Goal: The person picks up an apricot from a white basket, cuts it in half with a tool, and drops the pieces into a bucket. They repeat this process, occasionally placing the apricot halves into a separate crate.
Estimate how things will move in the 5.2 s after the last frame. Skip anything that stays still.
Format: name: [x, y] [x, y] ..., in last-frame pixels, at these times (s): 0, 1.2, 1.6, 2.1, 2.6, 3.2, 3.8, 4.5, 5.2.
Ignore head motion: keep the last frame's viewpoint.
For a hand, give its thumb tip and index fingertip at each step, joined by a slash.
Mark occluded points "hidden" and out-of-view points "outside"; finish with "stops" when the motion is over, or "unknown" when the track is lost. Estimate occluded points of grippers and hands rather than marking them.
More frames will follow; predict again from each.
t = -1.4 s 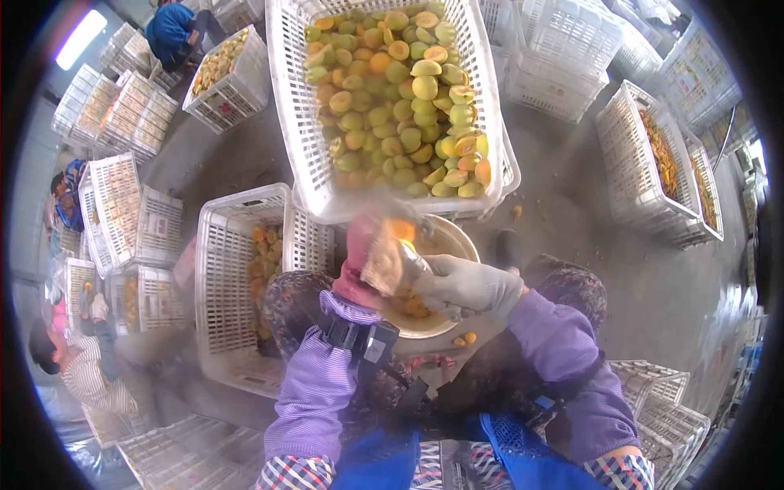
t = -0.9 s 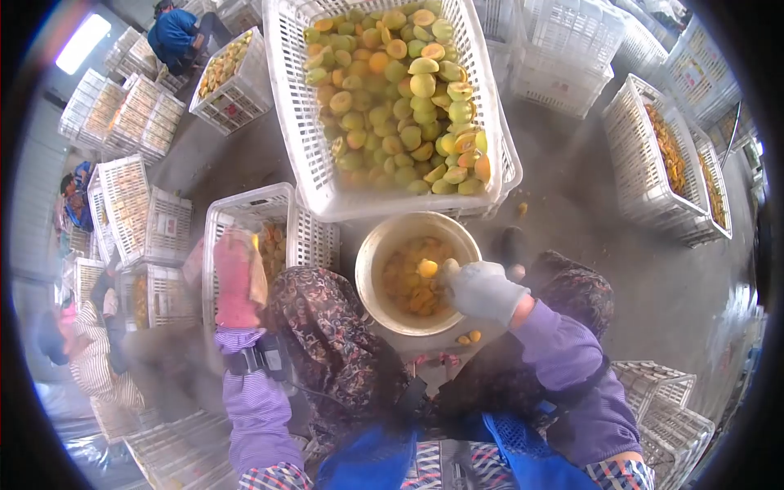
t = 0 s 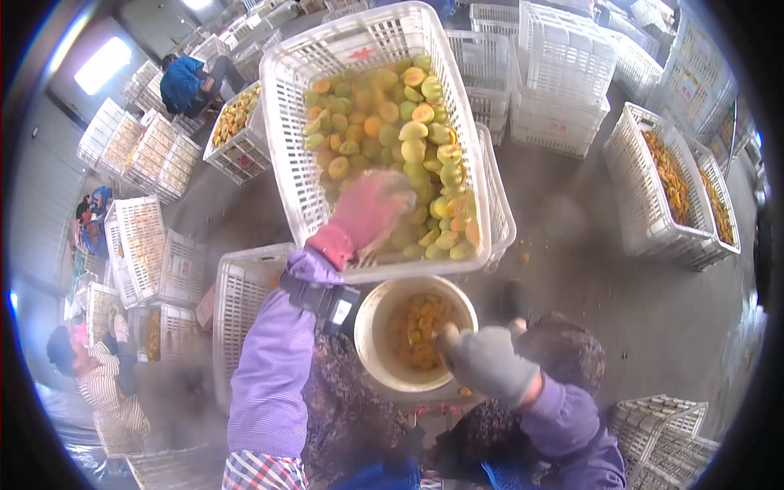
metal loop pitting tool: [446, 336] [439, 318] [441, 296] [422, 252] [428, 240] [427, 229] [422, 231] [436, 237] [432, 276]
left hand: [409, 198]/[404, 183] [408, 173]/[399, 145] [352, 102]/[342, 93] [362, 103]/[349, 102] [361, 169]/[349, 161] [372, 95]/[362, 82] [377, 142]/[371, 121] [402, 96]/[394, 84] [378, 152]/[384, 140]
right hand: [448, 347]/[458, 340] [450, 340]/[457, 325] [450, 308]/[459, 298] [432, 258]/[443, 248] [430, 247]/[436, 240] [429, 239]/[439, 232] [426, 238]/[434, 232] [442, 247]/[448, 237] [444, 289]/[449, 277]

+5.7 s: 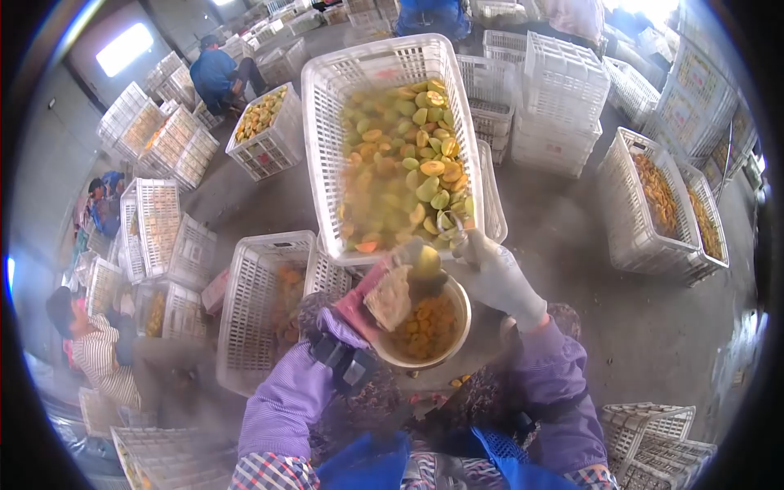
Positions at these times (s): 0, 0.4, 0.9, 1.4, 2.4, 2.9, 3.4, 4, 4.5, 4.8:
metal loop pitting tool: [456, 232] [417, 242] [416, 204] [432, 195] [394, 233] [392, 243] [402, 246] [399, 255] [401, 273] [426, 297]
green-skinned apricot half: [425, 261] [406, 267] [397, 234] [373, 228] [381, 231] [377, 236] [386, 228] [385, 233] [399, 251] [367, 238]
left hand: [408, 266]/[420, 248] [403, 264]/[417, 242] [405, 238]/[406, 220] [385, 244]/[378, 216] [384, 244]/[385, 224] [366, 242]/[375, 235] [382, 234]/[394, 237] [372, 206]/[393, 220] [395, 230]/[406, 232] [358, 215]/[371, 218]
right hand: [450, 266]/[467, 254] [414, 276]/[421, 246] [414, 233]/[426, 214] [420, 218]/[432, 216] [399, 250]/[406, 238] [397, 271]/[398, 241] [409, 265]/[407, 247] [396, 273]/[401, 276] [399, 291]/[402, 296] [429, 306]/[434, 301]

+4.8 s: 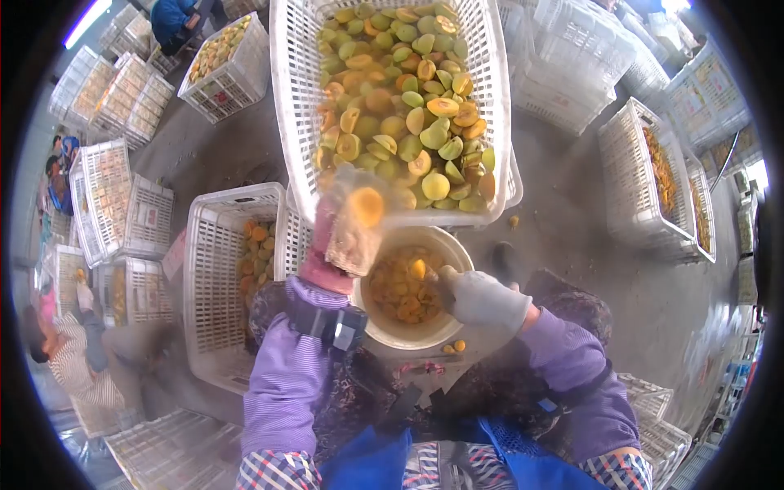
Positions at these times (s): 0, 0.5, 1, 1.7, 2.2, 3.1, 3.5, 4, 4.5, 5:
metal loop pitting tool: [439, 278] [456, 254] [474, 222] [431, 210] [431, 216] [421, 258] [443, 290] [450, 270] [409, 230] [380, 222]
yellow-orange apricot half: hidden hidden [409, 194] [404, 211] [405, 214] [415, 237] [264, 236] hidden hidden hidden
deep orange apricot half: [354, 203] [354, 203] [354, 203] [354, 203] [354, 203] [354, 203] [354, 203] [358, 202] [374, 214] [339, 207]
left hand: [352, 172]/[370, 176] [293, 228]/[287, 194] [413, 194]/[410, 183] [409, 237]/[407, 217] [409, 253]/[417, 229] [391, 202]/[408, 208] [273, 228]/[259, 216] [364, 206]/[355, 201] [367, 217]/[375, 187] [317, 196]/[339, 178]
right hand: [444, 291]/[447, 283] [462, 272]/[469, 255] [485, 247]/[493, 229] [442, 246]/[446, 218] [437, 251]/[441, 217] [433, 289]/[431, 284] [462, 303]/[458, 291] [456, 282]/[459, 266] [416, 263]/[425, 244] [390, 256]/[387, 227]

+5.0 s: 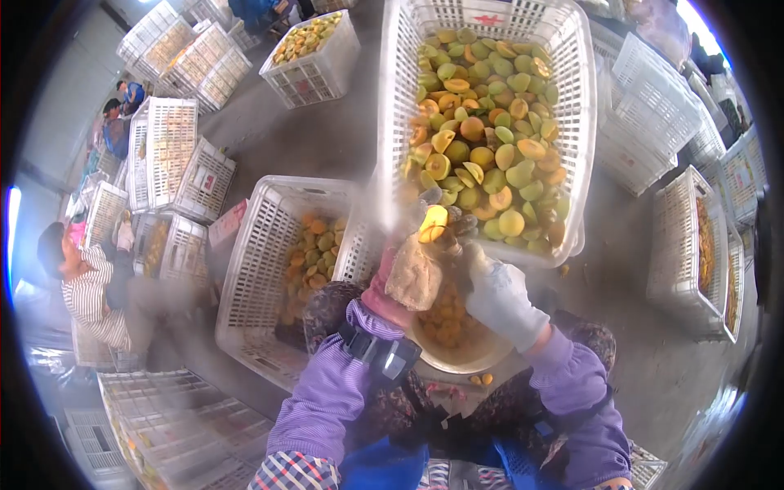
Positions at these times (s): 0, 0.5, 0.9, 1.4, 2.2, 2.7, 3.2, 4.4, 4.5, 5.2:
metal loop pitting tool: [463, 246] [472, 241] [475, 223] [493, 213] [499, 205] [510, 186] [511, 190] [585, 222] [597, 227] [592, 240]
deep orange apricot half: [432, 223] [440, 233] [435, 230] [451, 227] [449, 230] [463, 228] [454, 234] hidden hidden hidden
left hand: [418, 208]/[439, 197] [434, 226]/[442, 216] [431, 225]/[440, 217] [452, 230]/[460, 216] [455, 226]/[464, 216] [465, 223]/[473, 216] [459, 229]/[470, 228] [280, 226]/[268, 211] [310, 222]/[291, 197] [517, 229]/[516, 203]
right hand: [465, 279]/[468, 252] [472, 271]/[472, 252] [476, 257]/[479, 239] [489, 249]/[485, 229] [488, 233]/[499, 213] [499, 219]/[505, 203] [503, 225]/[511, 207] [575, 252]/[585, 240] [584, 253]/[595, 243] [585, 265]/[595, 255]

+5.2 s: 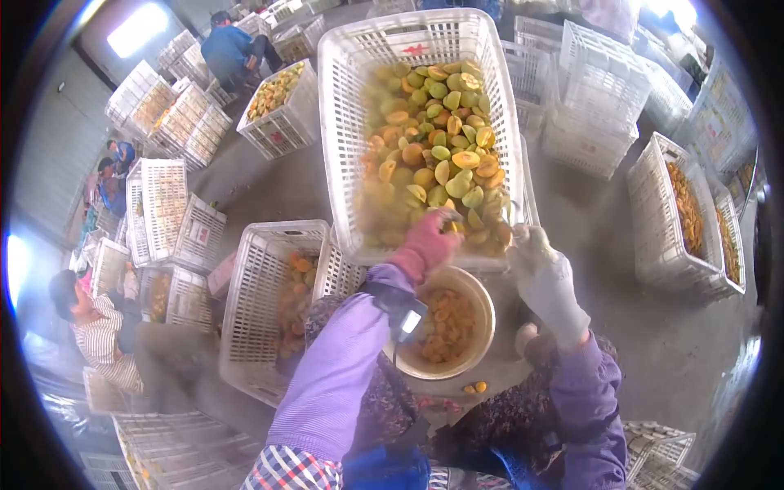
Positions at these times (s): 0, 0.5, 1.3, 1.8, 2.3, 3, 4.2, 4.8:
metal loop pitting tool: [516, 225] [442, 250] [420, 257] [416, 285] [448, 310] [466, 301] [428, 253] [441, 255]
yellow-green apricot half: [448, 224] [417, 244] [394, 251] [399, 263] [352, 258] hidden hidden hidden
left hand: [458, 235]/[455, 211] [377, 261]/[392, 247] [397, 264]/[406, 249] [379, 232]/[403, 254] [331, 242]/[343, 236] [406, 237]/[393, 213] [391, 240]/[389, 218] [382, 246]/[389, 238]
right hand: [514, 251]/[522, 239] [447, 280]/[453, 263] [434, 291]/[432, 261] [418, 312]/[424, 299] [448, 323]/[454, 315] [468, 308]/[476, 301] [436, 276]/[443, 261] [448, 273]/[450, 255]

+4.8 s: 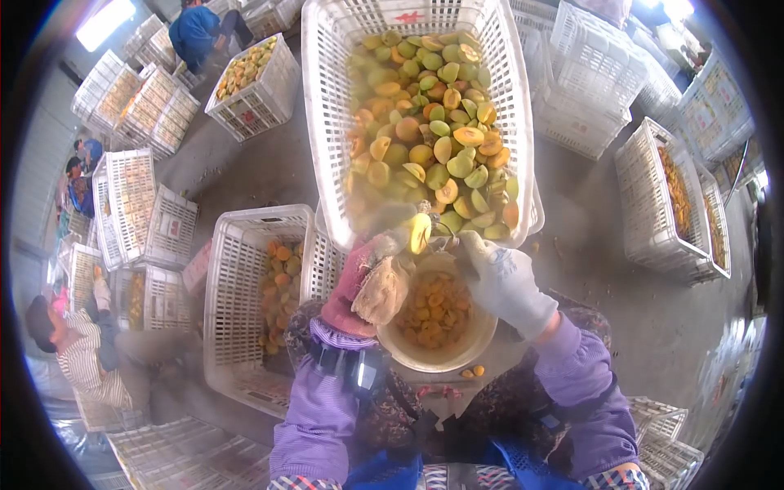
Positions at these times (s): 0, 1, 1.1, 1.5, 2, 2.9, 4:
metal loop pitting tool: [456, 245] [471, 243] [467, 240] [445, 237] [432, 249] [432, 281] [443, 288]
pale green apricot half: [418, 233] [420, 230] [416, 232] [423, 235] [409, 243] [412, 267] [431, 259]
left hand: [387, 237]/[394, 227] [412, 248]/[413, 228] [422, 263]/[420, 245] [419, 271]/[416, 256] [410, 238]/[413, 227] [405, 228]/[416, 249] [416, 229]/[425, 229]
right hand: [464, 265]/[466, 245] [475, 268]/[481, 251] [474, 264]/[482, 247] [459, 267]/[462, 248] [439, 284]/[433, 255] [431, 312]/[440, 320] [441, 313]/[440, 306]

